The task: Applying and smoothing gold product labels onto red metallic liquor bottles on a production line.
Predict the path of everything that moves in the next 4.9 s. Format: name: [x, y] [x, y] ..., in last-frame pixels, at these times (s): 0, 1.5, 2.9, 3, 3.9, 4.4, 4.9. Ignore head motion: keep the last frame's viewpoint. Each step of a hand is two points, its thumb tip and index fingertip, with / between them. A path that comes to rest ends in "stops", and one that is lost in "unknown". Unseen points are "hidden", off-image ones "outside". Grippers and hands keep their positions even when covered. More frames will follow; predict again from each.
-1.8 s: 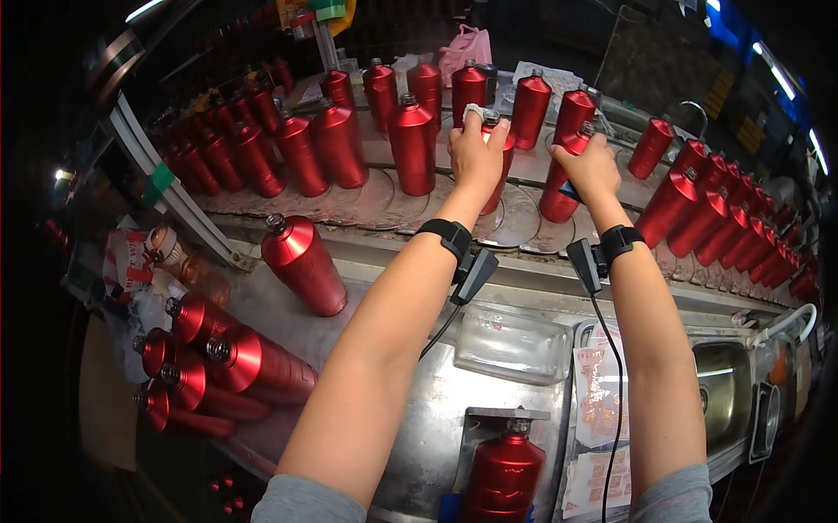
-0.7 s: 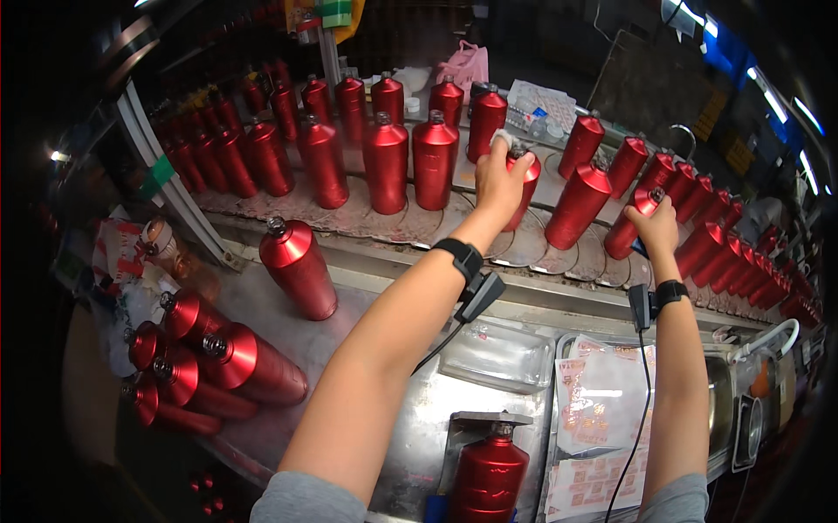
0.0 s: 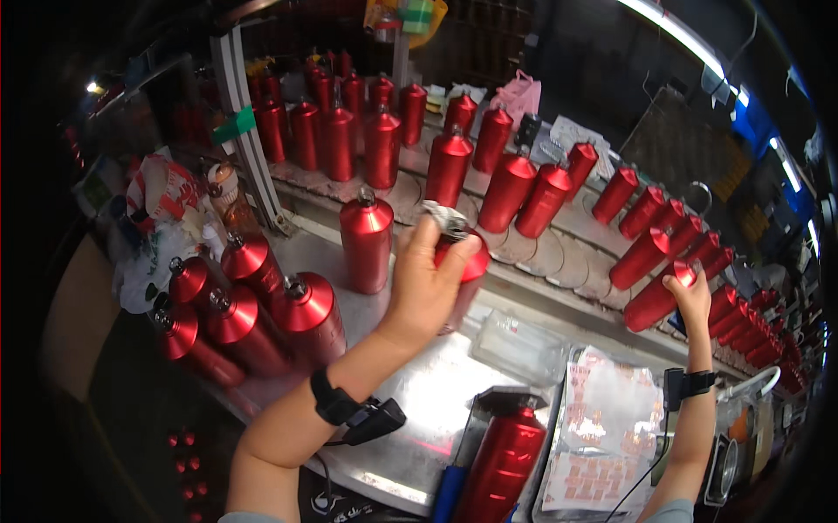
red metallic bottle: [657, 298] [393, 284] stops
red metallic bottle: [462, 277] [436, 258] stops
red metallic bottle: [448, 169] [570, 228] [556, 243] [557, 248] [307, 112] [314, 200] [300, 217]
small blue scraper card: hidden [577, 236] hidden hidden [664, 420] [657, 434] [643, 435]
left hand: [475, 238]/[464, 225] [404, 324]/[381, 248] [560, 246]/[573, 181] [564, 246]/[576, 188] [319, 15]/[288, 18] [316, 139]/[300, 139] [305, 182]/[300, 172]
right hand: [672, 279]/[693, 266] [565, 202]/[603, 203] [556, 297]/[599, 237] [547, 307]/[592, 242] [665, 367]/[677, 326] [662, 383]/[668, 358] [646, 391]/[653, 369]

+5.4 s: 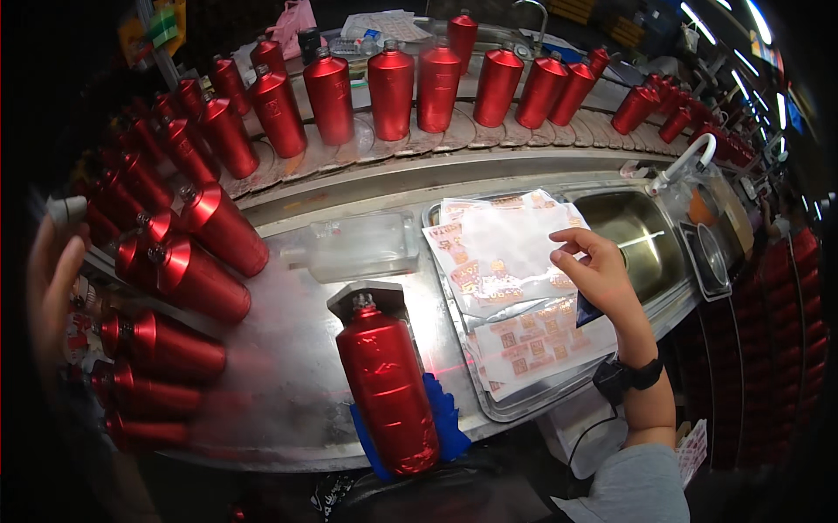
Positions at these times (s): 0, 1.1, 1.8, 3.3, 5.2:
small blue scraper card: [587, 309] [587, 254] [578, 246] [381, 296] hidden
gold lettered label: hidden [563, 219] [548, 205] [353, 344] [351, 336]
left hand: [97, 233]/[100, 200] [394, 397]/[360, 344] [399, 394]/[361, 338] [357, 358]/[331, 313] [344, 352]/[330, 308]
right hand: [567, 259]/[566, 243] [562, 229]/[573, 203] [562, 205]/[565, 202] [351, 313]/[358, 306] [342, 298]/[368, 280]

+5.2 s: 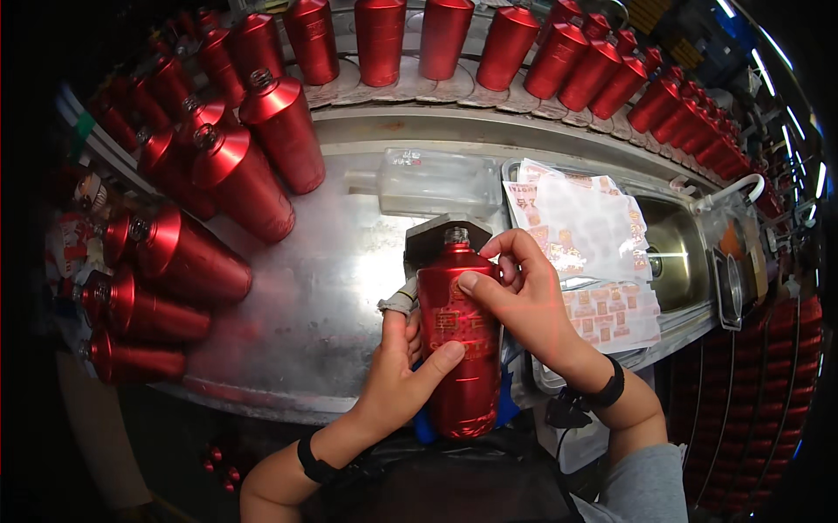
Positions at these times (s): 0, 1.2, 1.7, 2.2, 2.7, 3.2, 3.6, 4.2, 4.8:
gold lettered label: [460, 324] [429, 308] [421, 302] [409, 296] [403, 289] [394, 283] [386, 276] stops
left hand: [460, 347]/[425, 283] [415, 272]/[401, 241] [410, 264]/[400, 234] [376, 277]/[382, 254] [383, 301]/[375, 259] [373, 299]/[366, 256] [365, 270]/[368, 241] [354, 262]/[363, 242] [358, 257]/[365, 235]
right hand: [462, 279]/[485, 258] [436, 274]/[451, 251] [427, 264]/[442, 247] [437, 282]/[445, 256] [418, 317]/[436, 271] [412, 302]/[427, 266] [407, 268]/[420, 252] [414, 261]/[421, 255] [397, 263]/[417, 250]

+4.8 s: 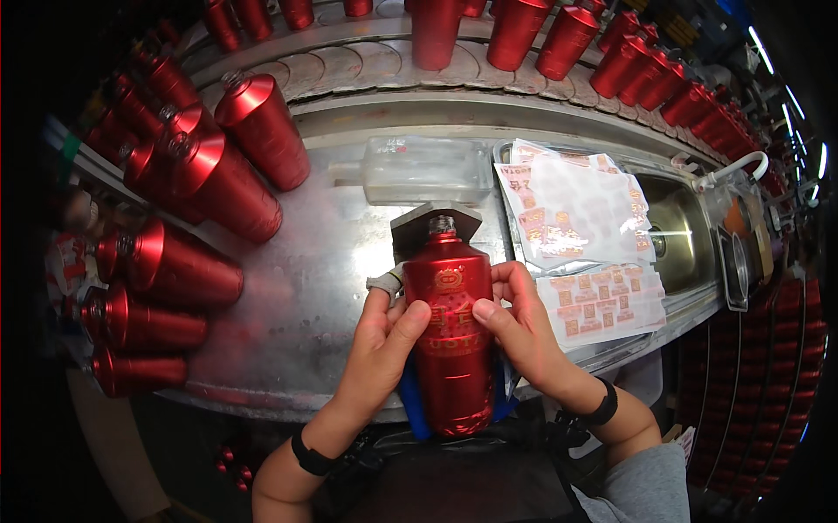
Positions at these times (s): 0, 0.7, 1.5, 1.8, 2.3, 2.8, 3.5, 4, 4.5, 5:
small blue scraper card: hidden hidden hidden hidden hidden hidden [562, 305] [471, 276] [471, 280] [472, 353]
left hand: [422, 302]/[415, 267] [427, 306]/[412, 267] [415, 331]/[405, 286] [418, 334]/[404, 286] [424, 335]/[402, 283] [429, 334]/[406, 281] [453, 349]/[417, 285] [459, 354]/[420, 285] [456, 351]/[421, 295] [406, 328]/[412, 285]
right hand: [470, 303]/[481, 280] [465, 304]/[475, 275] [471, 331]/[477, 286] [472, 330]/[478, 286] [493, 313]/[477, 288] [478, 331]/[482, 289] [570, 246]/[538, 251] [479, 272]/[481, 242] [476, 291]/[471, 265] [482, 395]/[459, 378]

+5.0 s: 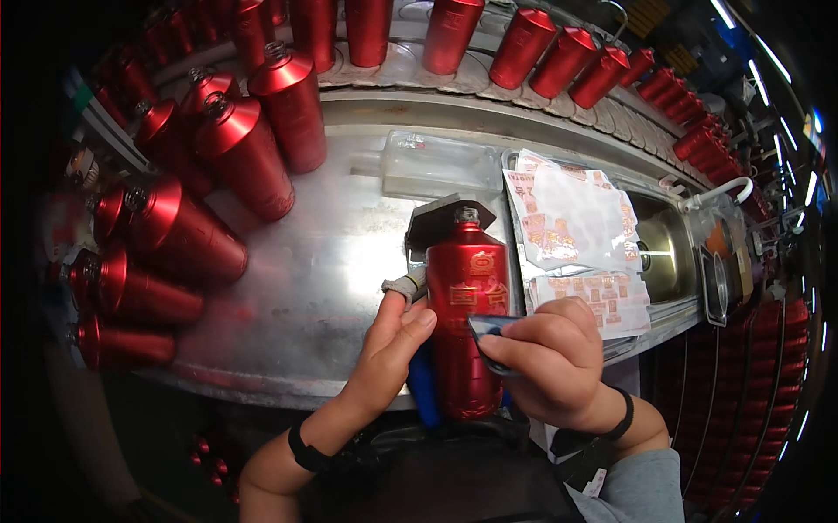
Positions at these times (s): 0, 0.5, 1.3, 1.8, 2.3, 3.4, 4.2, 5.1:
small blue scraper card: [494, 336] [460, 357] [540, 310] [531, 319] [540, 321] [532, 308] [530, 348] [512, 373]
left hand: [431, 313]/[433, 275] [429, 307]/[432, 270] [452, 296]/[442, 263] [493, 341]/[491, 294] [488, 347]/[476, 320] [460, 340]/[457, 304] [458, 365]/[448, 309] [449, 365]/[447, 327]
right hand: [498, 376]/[484, 356] [461, 385]/[458, 367] [532, 294]/[547, 284] [530, 302]/[541, 294] [540, 302]/[552, 291] [528, 322]/[540, 302] [530, 362]/[537, 342] [530, 394]/[523, 381]

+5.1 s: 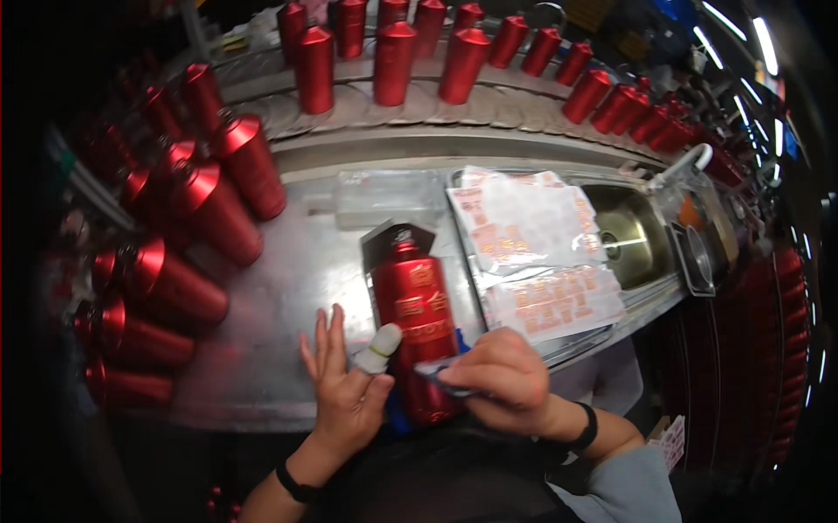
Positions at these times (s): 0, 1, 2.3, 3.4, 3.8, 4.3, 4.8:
small blue scraper card: [443, 373] [468, 341] [448, 311] [458, 262] [450, 307] [439, 367] [473, 314]
left hand: [390, 376]/[386, 342] [392, 374]/[387, 334] [400, 364]/[383, 314] [372, 307]/[375, 276] [322, 337]/[327, 309] [376, 337]/[365, 293] [394, 343]/[366, 289]
right hand: [470, 391]/[449, 377] [469, 357]/[464, 333] [444, 303]/[453, 292] [453, 264]/[460, 239] [367, 353]/[368, 342] [433, 380]/[428, 357] [468, 305]/[475, 296]

